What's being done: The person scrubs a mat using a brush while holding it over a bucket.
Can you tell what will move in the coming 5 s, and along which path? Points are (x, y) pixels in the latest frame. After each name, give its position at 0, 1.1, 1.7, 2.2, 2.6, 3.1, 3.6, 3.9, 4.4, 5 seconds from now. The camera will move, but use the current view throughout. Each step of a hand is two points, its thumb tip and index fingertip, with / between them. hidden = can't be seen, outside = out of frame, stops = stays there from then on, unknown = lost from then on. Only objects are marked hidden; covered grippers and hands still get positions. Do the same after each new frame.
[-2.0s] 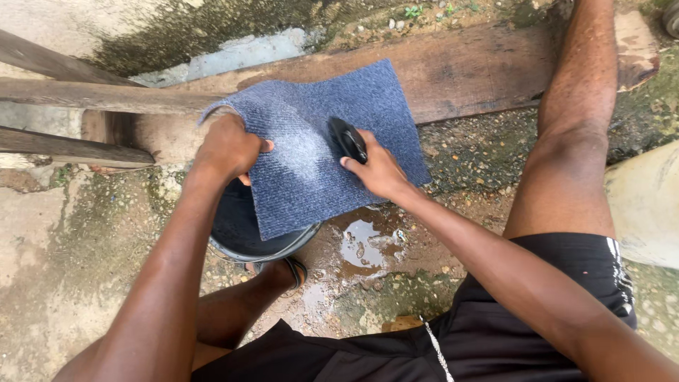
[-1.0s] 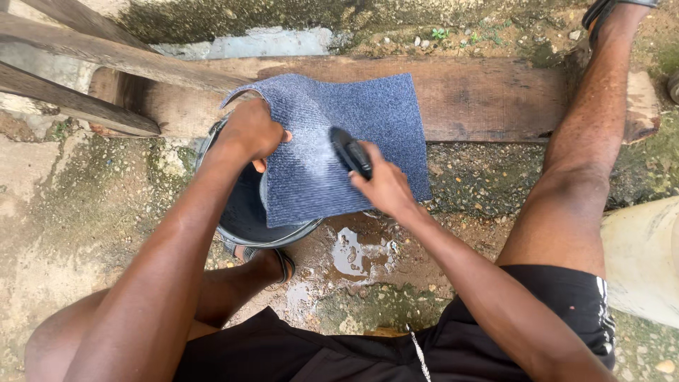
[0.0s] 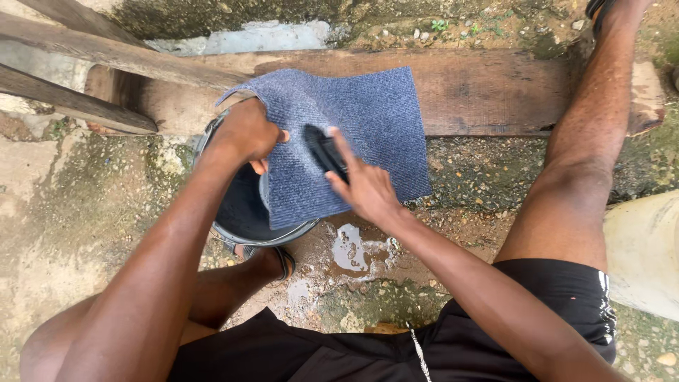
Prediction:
black scrub brush: (327, 154) (328, 138) (368, 142) (341, 143) (352, 139) (349, 135) (367, 153) (358, 148) (357, 136) (346, 130)
left hand: (287, 132)/(264, 144) (286, 133)/(268, 149) (291, 138)/(272, 152) (287, 130)/(269, 144) (287, 130)/(270, 148) (286, 130)/(267, 147) (290, 136)/(272, 155) (289, 129)/(268, 147) (288, 136)/(269, 154) (290, 136)/(270, 155)
right hand: (336, 175)/(343, 127) (338, 162)/(350, 121) (358, 153)/(376, 125) (349, 169)/(359, 130) (364, 157)/(373, 124) (352, 151)/(362, 139) (362, 153)/(377, 135) (363, 157)/(369, 140) (360, 150)/(367, 115) (358, 153)/(365, 113)

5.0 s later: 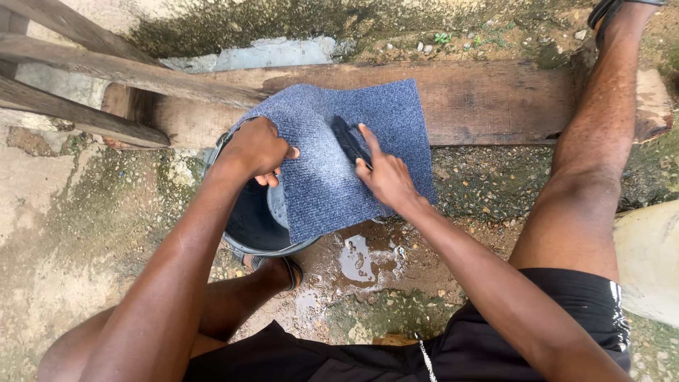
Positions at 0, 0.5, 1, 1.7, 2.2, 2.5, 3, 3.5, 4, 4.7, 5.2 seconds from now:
black scrub brush: (351, 143) (367, 153) (344, 149) (339, 163) (367, 153) (351, 154) (385, 152) (396, 182) (361, 140) (362, 159) (331, 175)
right hand: (363, 166)/(369, 126) (372, 164)/(382, 126) (363, 177)/(367, 138) (354, 192)/(357, 140) (362, 173)/(376, 129) (354, 177)/(362, 133) (386, 166)/(396, 159) (395, 180)/(392, 185) (362, 159)/(369, 150) (363, 179)/(374, 153) (355, 204)/(359, 185)

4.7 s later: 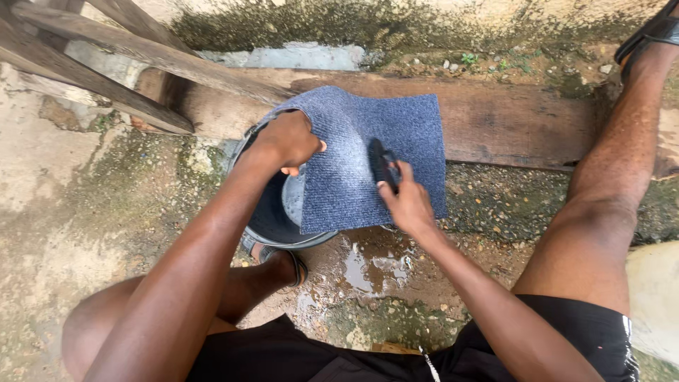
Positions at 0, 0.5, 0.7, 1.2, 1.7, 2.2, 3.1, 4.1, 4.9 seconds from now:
black scrub brush: (384, 166) (352, 178) (390, 164) (369, 163) (374, 164) (388, 153) (375, 159) (401, 156) (387, 163)
left hand: (324, 144)/(300, 156) (321, 143)/(302, 156) (325, 145)/(304, 160) (322, 141)/(302, 159) (324, 145)/(306, 160) (325, 144)/(316, 154) (322, 149)/(305, 165) stops
right hand: (383, 186)/(396, 161) (374, 209)/(379, 191) (385, 187)/(392, 175) (372, 190)/(381, 175) (379, 187)/(390, 182) (384, 180)/(394, 177) (381, 188)/(390, 174) (396, 172)/(410, 175) (382, 181)/(389, 176)

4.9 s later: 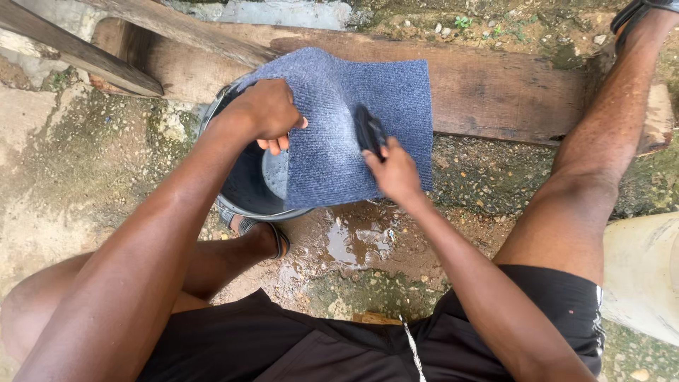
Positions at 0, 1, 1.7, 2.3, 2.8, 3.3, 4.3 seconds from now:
black scrub brush: (370, 133) (371, 136) (360, 114) (345, 130) (347, 135) (362, 134) (383, 148)
right hand: (365, 153)/(372, 147) (364, 153)/(373, 149) (358, 149)/(374, 145) (351, 155)/(364, 145) (350, 159)/(366, 152) (363, 153)/(377, 145) (377, 158)/(387, 153)

